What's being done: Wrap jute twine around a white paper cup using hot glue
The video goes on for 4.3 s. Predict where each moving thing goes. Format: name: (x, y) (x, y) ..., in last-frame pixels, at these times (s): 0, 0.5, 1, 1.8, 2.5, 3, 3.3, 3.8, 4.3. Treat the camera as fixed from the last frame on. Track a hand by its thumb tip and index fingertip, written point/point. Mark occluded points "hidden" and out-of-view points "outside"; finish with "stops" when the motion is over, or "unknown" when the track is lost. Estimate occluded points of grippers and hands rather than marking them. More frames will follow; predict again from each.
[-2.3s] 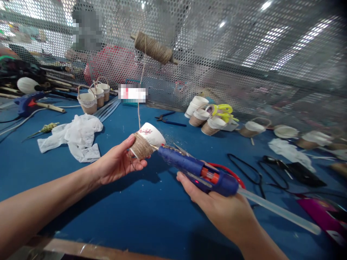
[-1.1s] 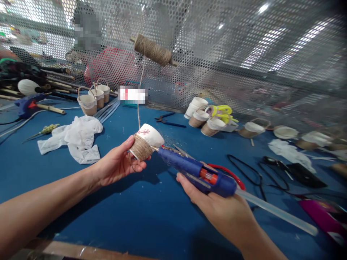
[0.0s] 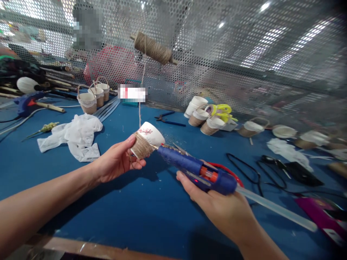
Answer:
white paper cup wrapped in twine: (147, 142) (146, 142) (148, 144) (145, 139) (142, 139) (148, 147) (156, 164) (154, 169) (148, 162)
blue hot glue gun: (197, 171) (198, 171) (198, 170) (197, 168) (193, 135) (193, 138) (193, 140) (193, 144) (193, 144)
jute twine strand: (140, 113) (140, 113) (140, 113) (140, 113) (140, 113) (140, 113) (140, 113) (140, 113) (157, 123)
left hand: (135, 138)/(149, 143) (134, 136)/(149, 143) (140, 140)/(149, 144) (135, 135)/(146, 142) (144, 152)/(140, 139) (151, 170)/(143, 136) (153, 188)/(146, 126) (149, 182)/(150, 173) (148, 173)/(145, 168)
right hand: (184, 174)/(180, 175) (182, 173)/(181, 176) (185, 175)/(181, 175) (186, 175)/(180, 174) (191, 133)/(191, 135) (170, 141)/(163, 135) (170, 150)/(167, 157) (174, 144)/(170, 147) (167, 176)/(167, 180)

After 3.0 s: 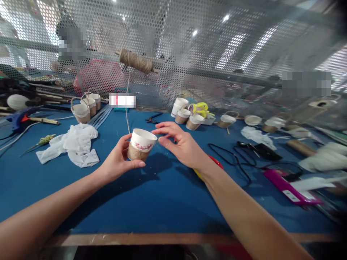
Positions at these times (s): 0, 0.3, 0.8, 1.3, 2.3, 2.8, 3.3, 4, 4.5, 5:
white paper cup wrapped in twine: (141, 145) (149, 157) (147, 162) (142, 158) (148, 171) (149, 172) (150, 174) (148, 158) (146, 160) (145, 161)
jute twine strand: (127, 116) (127, 116) (127, 116) (146, 125) (149, 127) (150, 126) (150, 127) (136, 125) stops
left hand: (145, 164)/(136, 137) (148, 177)/(137, 128) (144, 173)/(145, 166) (143, 167)/(141, 163) (146, 179)/(153, 170) (146, 180)/(154, 168) (145, 184)/(154, 169) (146, 174)/(147, 162) (145, 164)/(144, 161) (143, 164)/(145, 165)
right hand: (157, 138)/(152, 134) (158, 144)/(156, 151) (160, 140)/(158, 143) (158, 166)/(160, 170) (164, 159)/(165, 166) (162, 162)/(164, 169) (161, 164)/(164, 169) (156, 166)/(152, 160) (150, 174)/(153, 155) (149, 174)/(152, 156)

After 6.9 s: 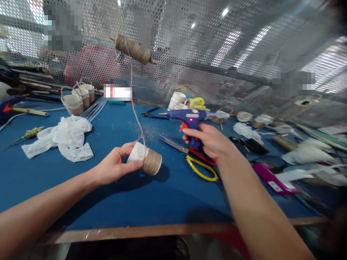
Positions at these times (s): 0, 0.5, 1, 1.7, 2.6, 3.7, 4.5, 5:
blue hot glue gun: (188, 119) (182, 147) (183, 155) (182, 159) (180, 163) (183, 159) (183, 161) (181, 166)
left hand: (143, 164)/(146, 163) (140, 160)/(143, 156) (141, 159)/(144, 157) (141, 161)/(144, 160) (140, 161)/(145, 160) (140, 165)/(143, 164) (140, 164)/(144, 163) (141, 163)/(146, 161)
right hand: (181, 129)/(181, 131) (174, 156)/(173, 158) (173, 167)/(186, 179) (173, 170)/(179, 180) (175, 173)/(190, 189) (176, 171)/(191, 187) (175, 171)/(188, 185) (175, 174)/(186, 187)

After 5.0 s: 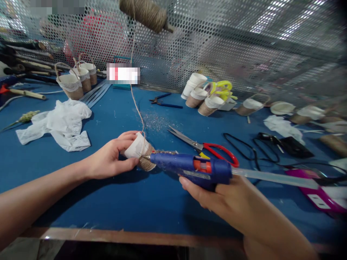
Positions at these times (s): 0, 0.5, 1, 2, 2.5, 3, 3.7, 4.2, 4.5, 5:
blue hot glue gun: (193, 168) (197, 159) (199, 160) (200, 162) (200, 163) (200, 163) (200, 164) (200, 162) (195, 169) (199, 159)
right hand: (183, 177)/(197, 195) (185, 170)/(201, 189) (187, 172)/(201, 188) (190, 173)/(198, 188) (190, 175)/(199, 189) unknown

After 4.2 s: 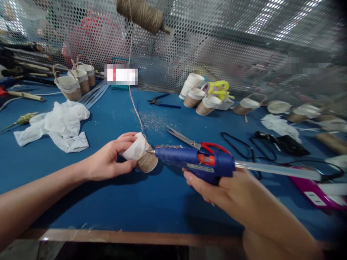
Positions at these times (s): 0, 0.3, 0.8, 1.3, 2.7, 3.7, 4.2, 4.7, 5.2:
white paper cup wrapped in twine: (141, 153) (140, 152) (141, 154) (140, 153) (140, 148) (139, 142) (143, 151) (144, 158) (144, 157)
blue hot glue gun: (197, 162) (192, 169) (195, 159) hidden (194, 138) (184, 123) stops
jute twine strand: (134, 108) (134, 108) (134, 108) (134, 108) (134, 108) (134, 108) (140, 96) (154, 99) (151, 102)
left hand: (138, 162)/(144, 160) (138, 162)/(147, 159) (138, 163)/(143, 162) (137, 162)/(145, 162) (136, 157)/(140, 154) (133, 152)/(140, 147) (135, 164)/(142, 163) (139, 165)/(148, 157) (138, 166)/(152, 150)
right hand: (187, 174)/(191, 188) (185, 180)/(190, 193) (185, 170)/(198, 184) unknown

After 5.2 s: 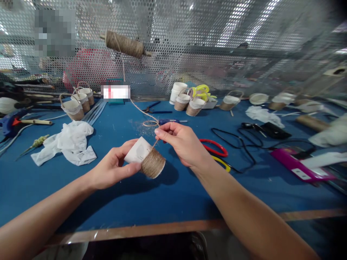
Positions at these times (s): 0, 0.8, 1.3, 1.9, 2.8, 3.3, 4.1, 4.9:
white paper cup wrapped in twine: (145, 157) (146, 158) (142, 150) (139, 147) (140, 150) stops
jute twine strand: (144, 113) (142, 115) (130, 116) stops
left hand: (141, 165)/(150, 151) (142, 167)/(148, 162) (139, 158)/(145, 151) (139, 154)/(142, 148) (139, 157)/(143, 149) (140, 157)/(142, 147) (140, 159)/(143, 146) (139, 156)/(140, 150)
right hand: (155, 130)/(157, 133) (149, 135)/(152, 138) (150, 130)/(147, 139) (143, 159)/(144, 142) (144, 162)/(146, 144) (144, 163)/(145, 145) (146, 162)/(146, 143) (147, 160)/(148, 142)

